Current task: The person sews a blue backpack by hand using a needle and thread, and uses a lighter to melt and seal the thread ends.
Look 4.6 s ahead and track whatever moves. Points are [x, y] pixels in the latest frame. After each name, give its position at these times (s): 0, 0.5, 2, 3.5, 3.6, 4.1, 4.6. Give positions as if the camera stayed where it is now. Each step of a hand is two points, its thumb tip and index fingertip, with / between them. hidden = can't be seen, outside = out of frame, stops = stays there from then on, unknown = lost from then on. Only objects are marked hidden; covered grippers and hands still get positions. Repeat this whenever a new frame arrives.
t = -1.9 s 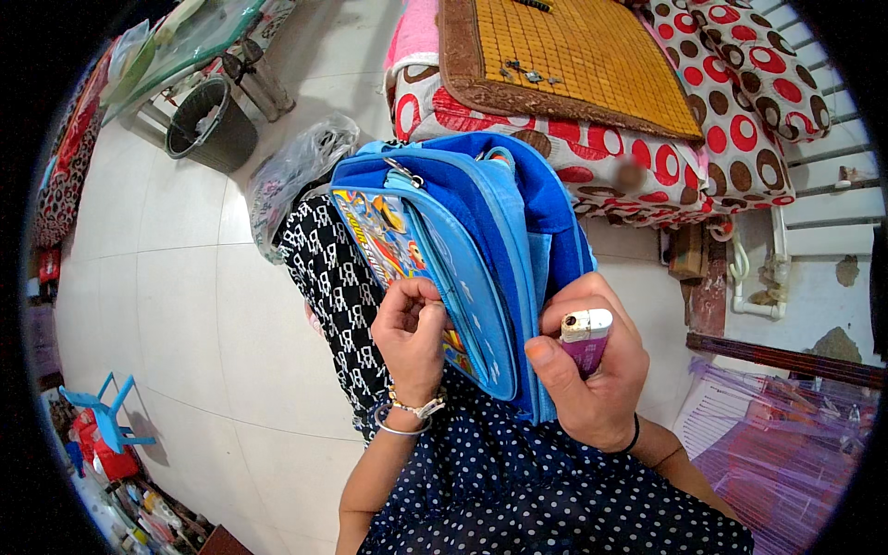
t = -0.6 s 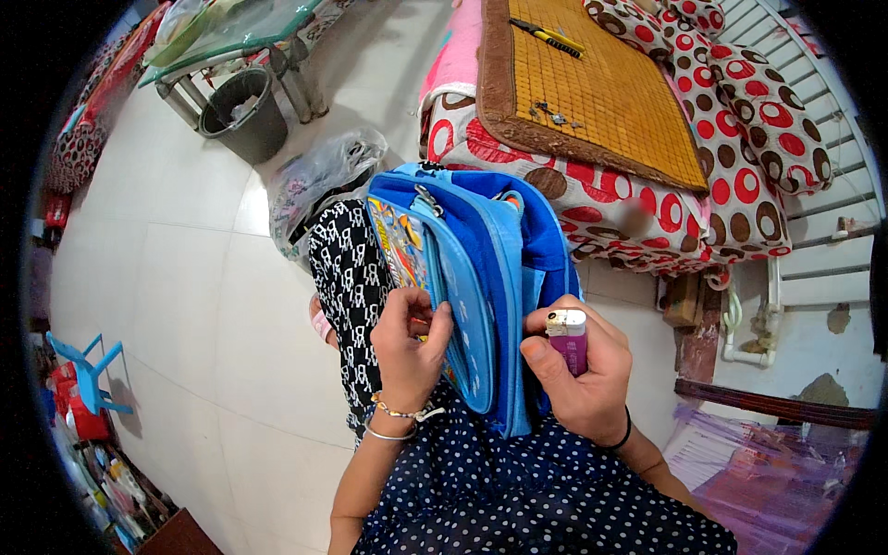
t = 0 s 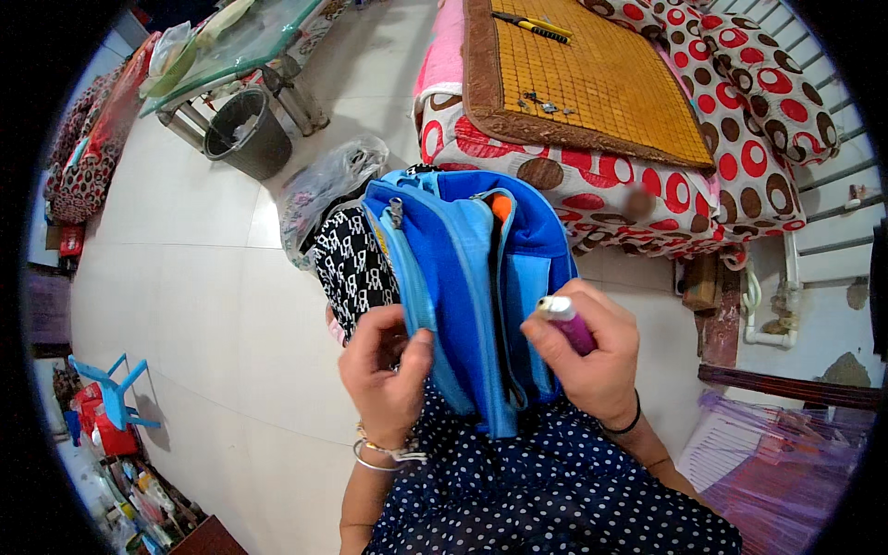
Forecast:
blue backpack: [469, 284] [429, 294] [451, 304] [408, 278] [409, 280] [404, 313] [411, 304]
purple lighter: [566, 322] [560, 297] [437, 182] [437, 460] [442, 459] [509, 368] [561, 108]
left hand: [423, 330]/[412, 317] [312, 315]/[314, 303] [377, 206]/[380, 197] [336, 144]/[350, 140] [340, 148]/[352, 149] [347, 228]/[351, 230] [337, 218]/[349, 222]
right hand: [527, 331]/[545, 307] [530, 299]/[538, 274] [445, 218]/[444, 209] [456, 444]/[444, 424] [458, 440]/[439, 419] [488, 355]/[478, 337] [552, 105]/[561, 97]

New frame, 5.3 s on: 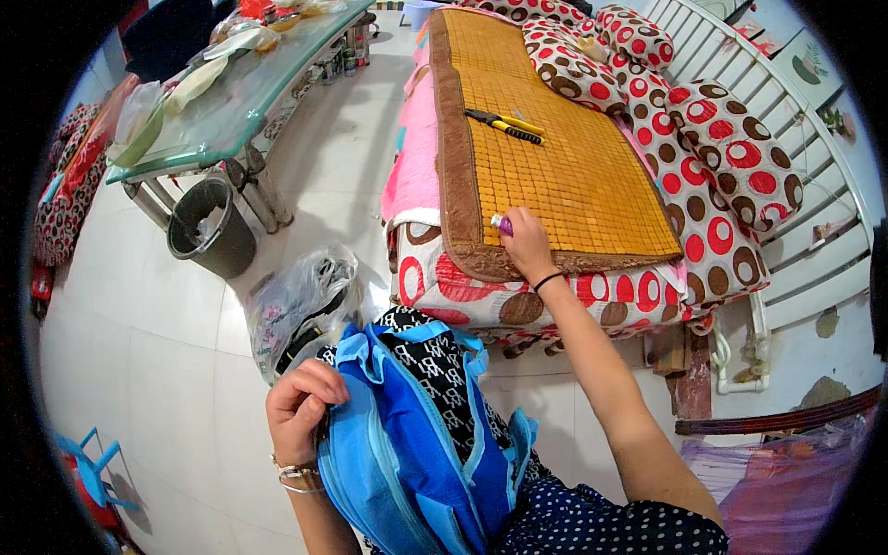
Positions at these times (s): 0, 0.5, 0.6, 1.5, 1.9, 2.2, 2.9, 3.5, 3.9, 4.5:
blue backpack: [409, 447] [397, 405] [397, 405] [397, 405] [397, 405] [397, 405] [397, 405] [389, 412] [393, 435] [359, 454]
purple lighter: [502, 223] [564, 189] [560, 183] [326, 321] hidden hidden hidden [307, 331] stops
clear plastic bag of sewing supplies: [302, 308] [302, 308] [302, 308] [292, 320] [288, 322] [289, 318] [302, 318] [307, 324] [299, 322] [302, 334]
small metal zipper sliders: [528, 212] [531, 198] [532, 196] [312, 333] hidden hidden hidden hidden hidden hidden
left hand: [316, 399]/[331, 399] [278, 406]/[287, 404] [281, 413]/[287, 408] [322, 391]/[323, 389] [305, 396]/[305, 391] [307, 373]/[307, 371] [323, 363]/[321, 358] [297, 338]/[294, 333] [293, 341]/[296, 339] [322, 361]/[323, 352]
right hand: [505, 230]/[508, 221] [542, 182]/[544, 193] [533, 178]/[536, 188] [319, 332]/[324, 332] [299, 321]/[306, 329] [309, 315]/[316, 323] [318, 325]/[325, 330] [330, 386]/[332, 380] [315, 382]/[343, 392] [313, 393]/[317, 390]

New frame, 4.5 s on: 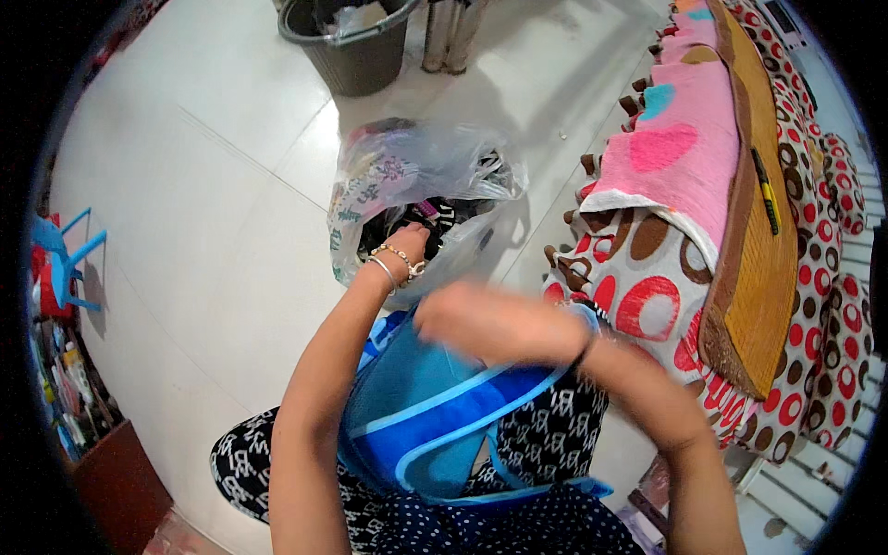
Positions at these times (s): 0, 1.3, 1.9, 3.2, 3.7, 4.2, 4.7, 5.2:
clear plastic bag of sewing supplies: [423, 201] [428, 215] [435, 210] [433, 214] stops
left hand: [428, 249]/[435, 237] [389, 249]/[384, 228] [396, 229]/[394, 212] [419, 229]/[414, 227] [409, 221]/[413, 228] [437, 232]/[436, 228] [437, 234]/[439, 229] [436, 241]/[429, 241]
right hand: [436, 328]/[439, 321] [428, 203]/[427, 199] [455, 196]/[446, 201] [440, 230]/[441, 235] [443, 224]/[447, 223] [454, 235]/[459, 237] stops

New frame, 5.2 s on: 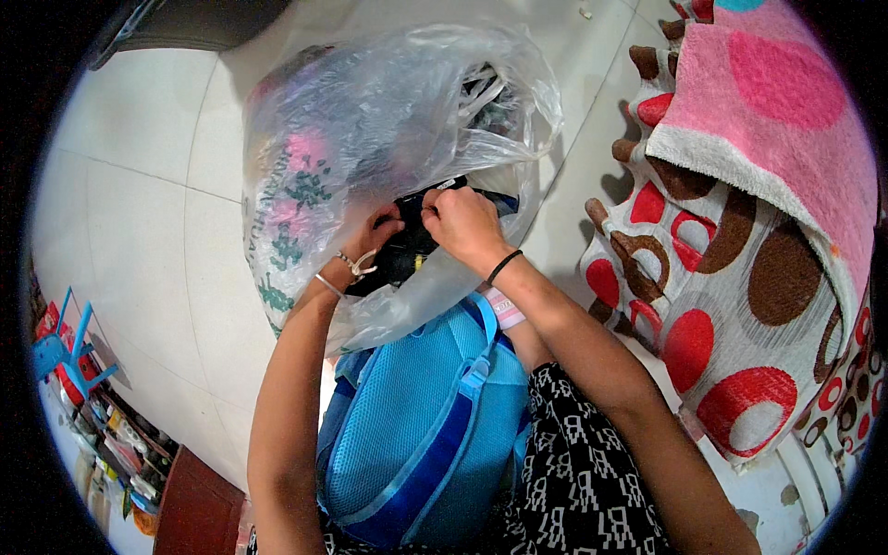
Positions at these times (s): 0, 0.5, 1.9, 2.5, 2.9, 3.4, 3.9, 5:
left hand: [401, 222]/[394, 221] [400, 200]/[393, 206] [354, 233]/[383, 253] outside/[519, 554] [362, 545]/outside [224, 460]/[237, 469] [231, 398]/[247, 394] [256, 477]/[288, 448]
right hand: [430, 212]/[432, 208] [422, 212]/[438, 216] [543, 304]/[526, 281] outside outside unknown

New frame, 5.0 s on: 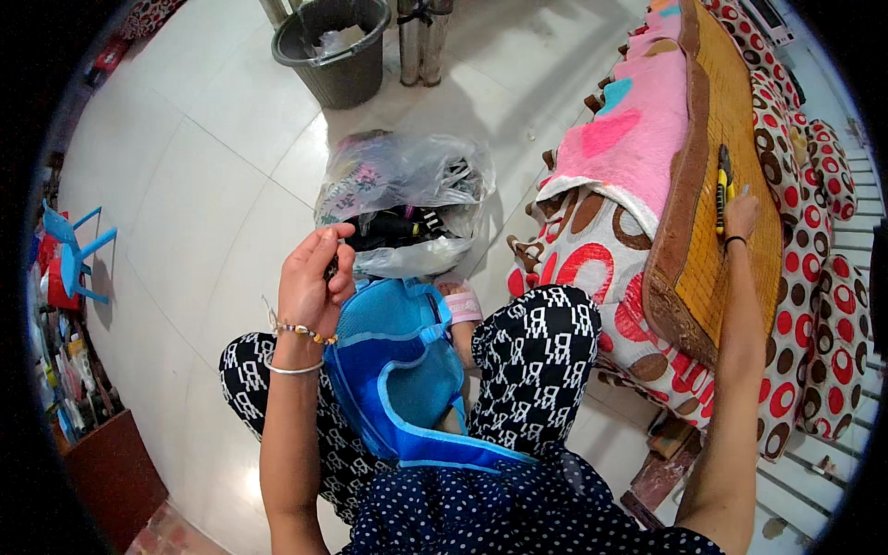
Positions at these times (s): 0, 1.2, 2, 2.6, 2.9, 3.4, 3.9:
clear plastic bag of sewing supplies: [405, 201] [416, 187] [410, 187] [400, 163] [339, 107] hidden hidden
yellow and black pliers: [723, 190] hidden [687, 364] [648, 399] [647, 412] [828, 403] outside
left hand: [329, 227]/[349, 228] [385, 246]/[373, 262] [356, 262]/[354, 284] [338, 232]/[342, 250] [232, 176]/[240, 200] unknown
right hand: [741, 190]/[743, 203] [719, 357]/[737, 347] [701, 355]/[694, 372] [661, 398]/[660, 419] [667, 403]/[664, 423] [819, 319]/[796, 350] outside/[608, 8]

